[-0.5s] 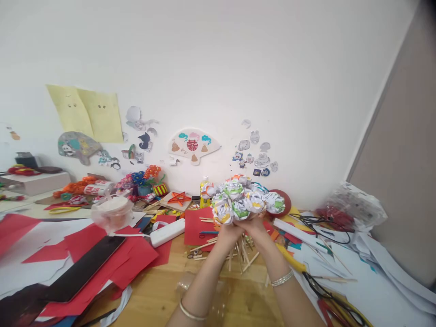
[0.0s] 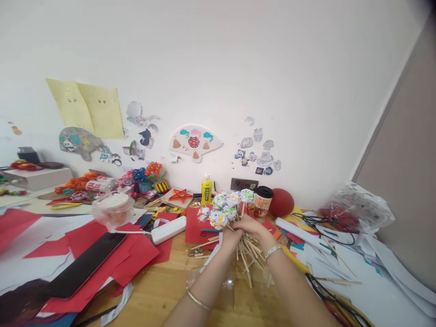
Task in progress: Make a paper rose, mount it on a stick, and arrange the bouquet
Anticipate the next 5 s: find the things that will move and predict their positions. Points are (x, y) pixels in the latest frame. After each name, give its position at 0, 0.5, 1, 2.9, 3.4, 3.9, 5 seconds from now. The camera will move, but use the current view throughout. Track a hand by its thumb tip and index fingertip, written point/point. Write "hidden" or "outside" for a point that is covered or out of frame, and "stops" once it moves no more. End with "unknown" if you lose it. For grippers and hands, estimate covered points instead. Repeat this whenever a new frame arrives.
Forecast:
bunch of paper roses on sticks: (230, 216) (231, 227) (225, 239) stops
clear plastic cup: (213, 290) (213, 290) (214, 278) outside outside (238, 325) (236, 323)
yellow and white paper rose on a stick: hidden (210, 235) (202, 271) stops
left hand: (244, 228)/(244, 217) (236, 252)/(230, 266) (233, 310)/(228, 312) (240, 325)/(225, 279) outside/(226, 280) outside/(229, 285) outside/(228, 285)
right hand: (231, 227)/(227, 218) (241, 231)/(242, 218) (229, 259)/(225, 244) unknown

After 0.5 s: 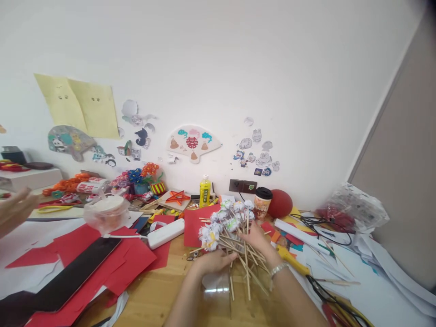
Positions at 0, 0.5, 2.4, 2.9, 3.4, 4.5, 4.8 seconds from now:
bunch of paper roses on sticks: (230, 229) (225, 242) stops
clear plastic cup: (217, 291) (217, 285) outside outside outside outside outside
green and white paper rose on a stick: hidden hidden hidden hidden hidden (263, 245) (372, 266)
yellow and white paper rose on a stick: (209, 238) (201, 275) stops
left hand: (237, 256)/(230, 270) (235, 317)/(230, 319) outside/(226, 284) outside/(227, 285) outside/(230, 290) outside/(229, 290) outside/(227, 287)
right hand: (241, 234)/(241, 220) (229, 263)/(224, 247) unknown

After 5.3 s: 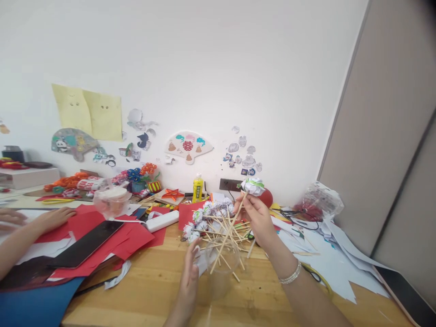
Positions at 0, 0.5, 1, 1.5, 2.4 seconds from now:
green and white paper rose on a stick: (253, 187) (224, 171) (216, 174) (223, 179) (244, 212)
left hand: (192, 260)/(197, 239) (217, 171)/(221, 157) (204, 170)/(212, 160) (215, 181)/(223, 166) (265, 239)/(255, 174)
right hand: (244, 199)/(238, 202) (229, 186)/(220, 194) (231, 203)/(216, 198) (237, 209)/(222, 209) (237, 213)/(230, 214)

